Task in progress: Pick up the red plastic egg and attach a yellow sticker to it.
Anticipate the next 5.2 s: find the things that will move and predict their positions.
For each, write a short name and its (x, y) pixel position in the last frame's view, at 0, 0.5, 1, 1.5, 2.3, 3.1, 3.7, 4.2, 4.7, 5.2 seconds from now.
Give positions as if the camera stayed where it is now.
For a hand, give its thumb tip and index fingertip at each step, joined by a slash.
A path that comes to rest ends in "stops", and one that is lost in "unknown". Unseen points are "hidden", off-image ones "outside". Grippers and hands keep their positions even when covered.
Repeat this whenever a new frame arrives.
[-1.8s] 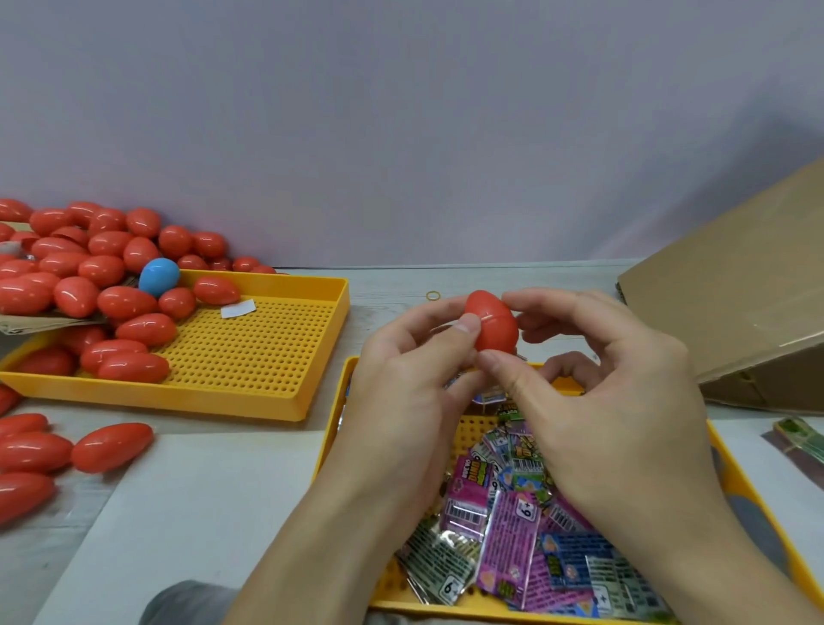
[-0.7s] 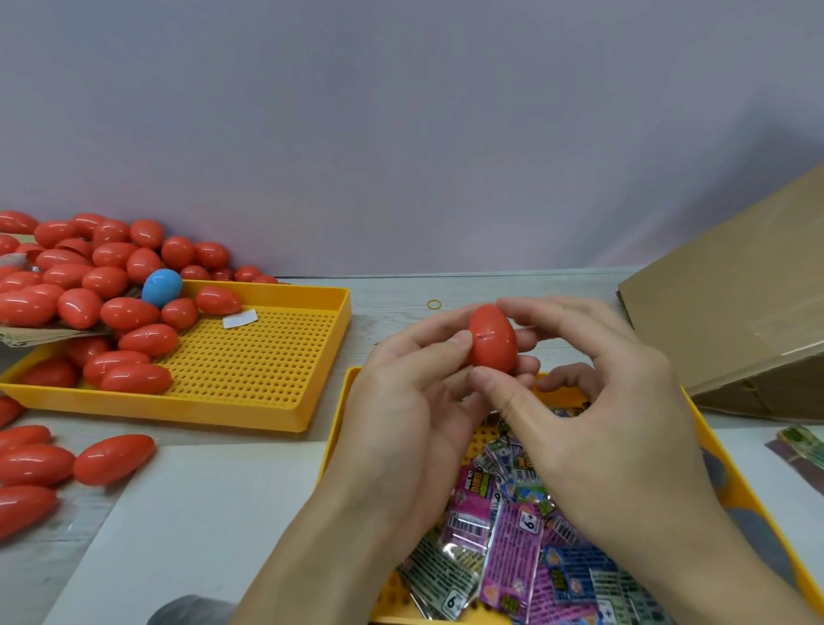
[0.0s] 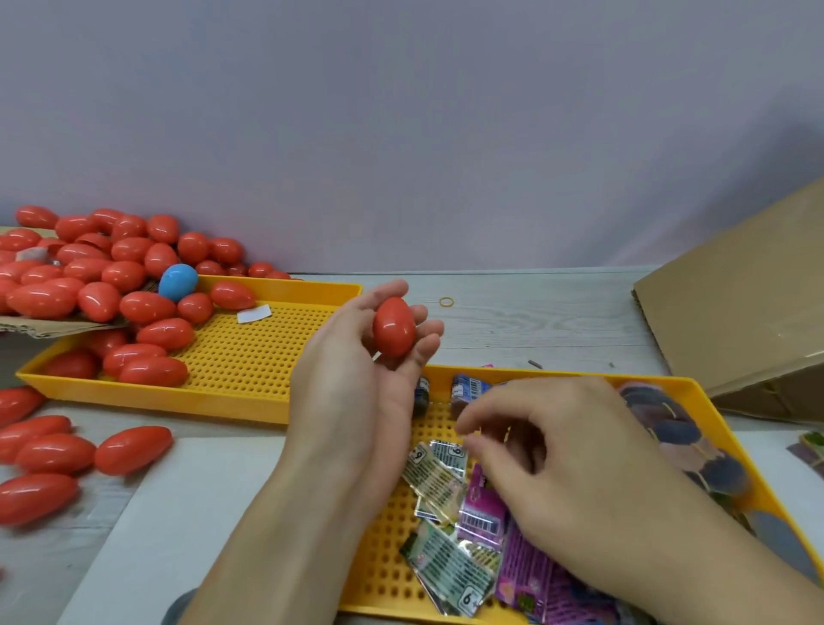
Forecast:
red plastic egg: (394, 327) (401, 337) (404, 334) (394, 334) (452, 366) (448, 368) (410, 347) (466, 349) (496, 345) (491, 346)
yellow sticker sleeve: (434, 481) (428, 479) (426, 470) (455, 415) (514, 341) (518, 352) (511, 370) (552, 328) (550, 329) (521, 333)
left hand: (382, 303)/(410, 283) (397, 303)/(419, 298) (386, 307)/(429, 289) (385, 310)/(425, 290) (535, 344)/(505, 377) (514, 352)/(510, 368) (468, 317)/(478, 325) (509, 355)/(498, 321) (539, 368)/(504, 323) (537, 360)/(508, 327)
right hand: (455, 440)/(456, 446) (407, 509)/(410, 460) (427, 482)/(428, 487) (479, 398)/(464, 412) (550, 336)/(510, 325) (546, 353)/(519, 361) (527, 357)/(504, 358) (571, 318)/(564, 325) (566, 317)/(559, 319) (541, 329)/(538, 316)

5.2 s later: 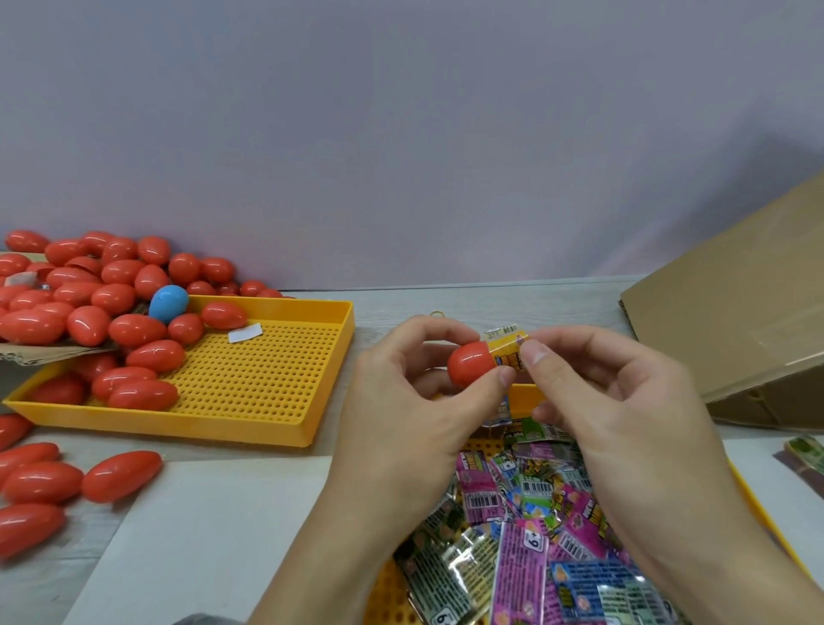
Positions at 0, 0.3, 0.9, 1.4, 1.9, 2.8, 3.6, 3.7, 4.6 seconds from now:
red plastic egg: (478, 363) (479, 362) (488, 356) (488, 356) (494, 364) (493, 364) hidden hidden hidden
yellow sticker sleeve: (506, 349) (510, 351) (523, 348) (519, 354) (518, 358) (522, 358) hidden hidden hidden
left hand: (523, 376)/(494, 344) (521, 385)/(500, 343) (530, 377)/(494, 320) (523, 365)/(500, 327) (526, 386)/(503, 332) (522, 379)/(509, 333) unknown
right hand: (525, 346)/(521, 333) (547, 332)/(517, 342) (537, 337)/(523, 343) (532, 341)/(525, 329) (536, 340)/(523, 343) (470, 396)/(508, 343) unknown

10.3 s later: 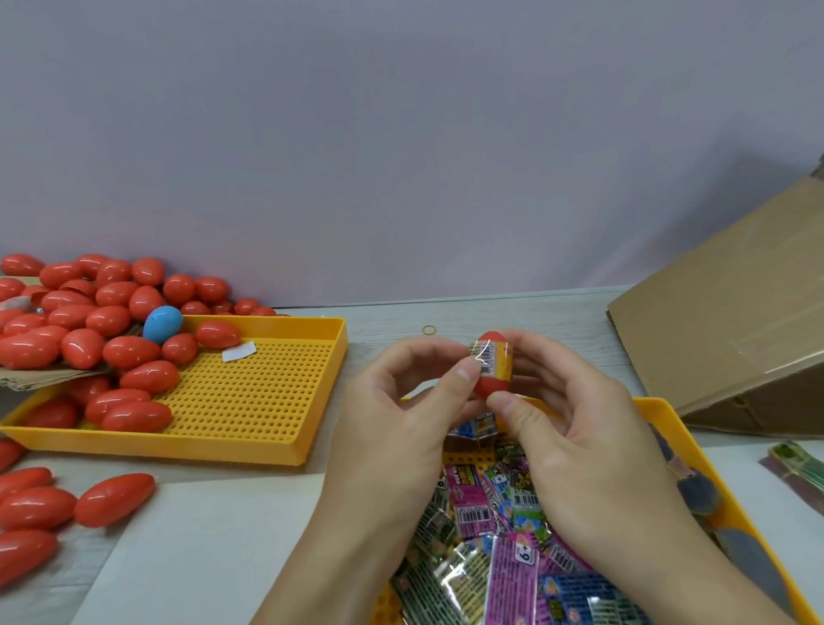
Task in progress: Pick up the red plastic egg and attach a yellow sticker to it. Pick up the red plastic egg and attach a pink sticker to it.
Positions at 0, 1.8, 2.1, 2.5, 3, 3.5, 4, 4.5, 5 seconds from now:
red plastic egg: hidden (484, 378) (496, 355) (472, 363) (745, 178) outside hidden hidden hidden
yellow sticker sleeve: hidden (488, 375) (496, 353) (477, 363) (706, 194) hidden hidden hidden hidden

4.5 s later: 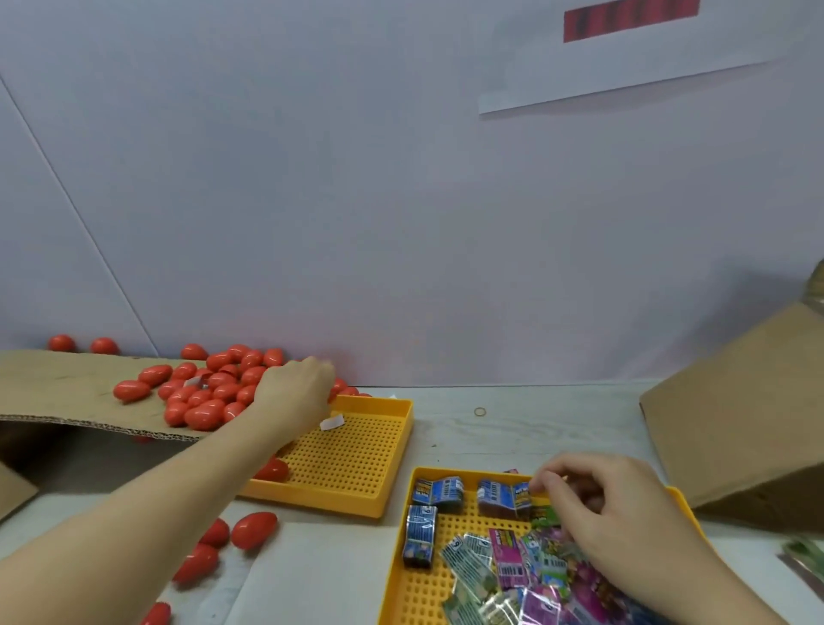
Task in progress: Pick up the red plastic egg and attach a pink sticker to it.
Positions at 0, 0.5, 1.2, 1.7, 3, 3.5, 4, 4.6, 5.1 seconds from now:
red plastic egg: hidden (490, 440) (507, 451) (517, 444) (522, 450) (520, 453) (437, 423) (454, 443) (463, 464)
pink sticker sleeve: (507, 558) (507, 558) (507, 558) (507, 558) (507, 558) (507, 558) (501, 548) (543, 487) (527, 475)
green sticker sleeve: hidden hidden hidden hidden hidden hidden hidden (517, 480) (508, 458)
left hand: (329, 395)/(320, 378) (495, 436)/(491, 425) (506, 458)/(514, 426) (513, 448)/(523, 415) (514, 462)/(550, 441) (521, 453)/(552, 450) (460, 416)/(447, 408) (480, 450)/(481, 434) (518, 450)/(497, 485)
right hand: (538, 476)/(523, 491) (525, 496)/(516, 515) (512, 478)/(507, 443) (519, 482)/(521, 430) (503, 481)/(517, 425) (502, 490)/(512, 434) (458, 557)/(480, 530) (536, 463)/(519, 477) (546, 470)/(525, 463)

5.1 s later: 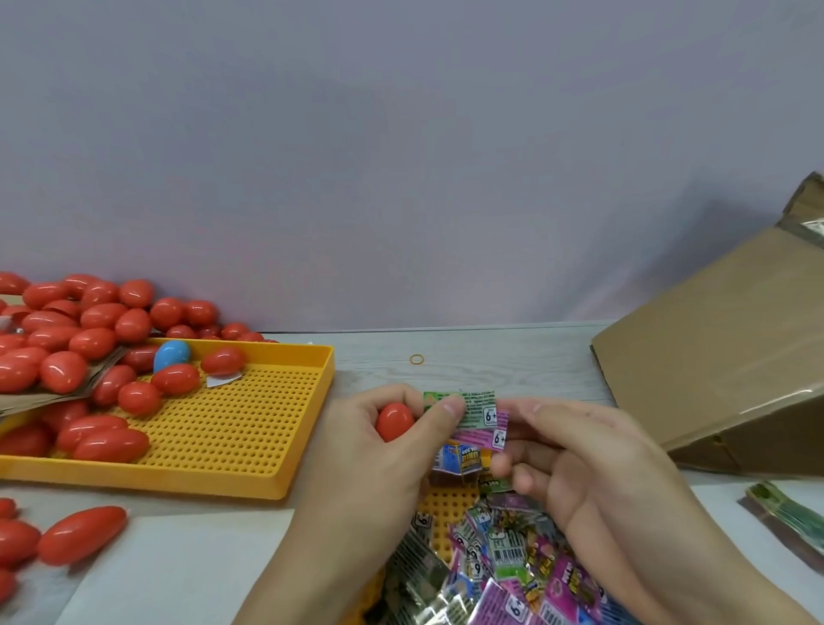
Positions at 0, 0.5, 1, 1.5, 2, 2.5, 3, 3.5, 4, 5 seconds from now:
red plastic egg: (395, 421) (399, 425) (412, 428) (408, 426) (417, 431) (414, 433) (405, 423) (412, 429) (397, 421) (424, 440)
pink sticker sleeve: (484, 432) (532, 381) (511, 380) (477, 414) (492, 409) (495, 413) (474, 413) (495, 408) (478, 395) (495, 400)
green sticker sleeve: (463, 410) (456, 438) (456, 529) stops
left hand: (473, 398)/(442, 448) (480, 424)/(462, 408) (508, 411)/(498, 391) (499, 411)/(484, 419) (525, 433)/(483, 447) (499, 428)/(484, 416) (473, 393)/(479, 402) (494, 408)/(471, 410) (467, 387)/(479, 381) (507, 425)/(502, 430)
right hand: (512, 424)/(479, 415) (535, 393)/(541, 361) (524, 386)/(524, 372) (492, 417)/(479, 409) (505, 397)/(490, 411) (497, 394)/(493, 402) (493, 417)/(452, 412) (523, 407)/(488, 377) (468, 433)/(457, 409) (555, 418)/(489, 376)

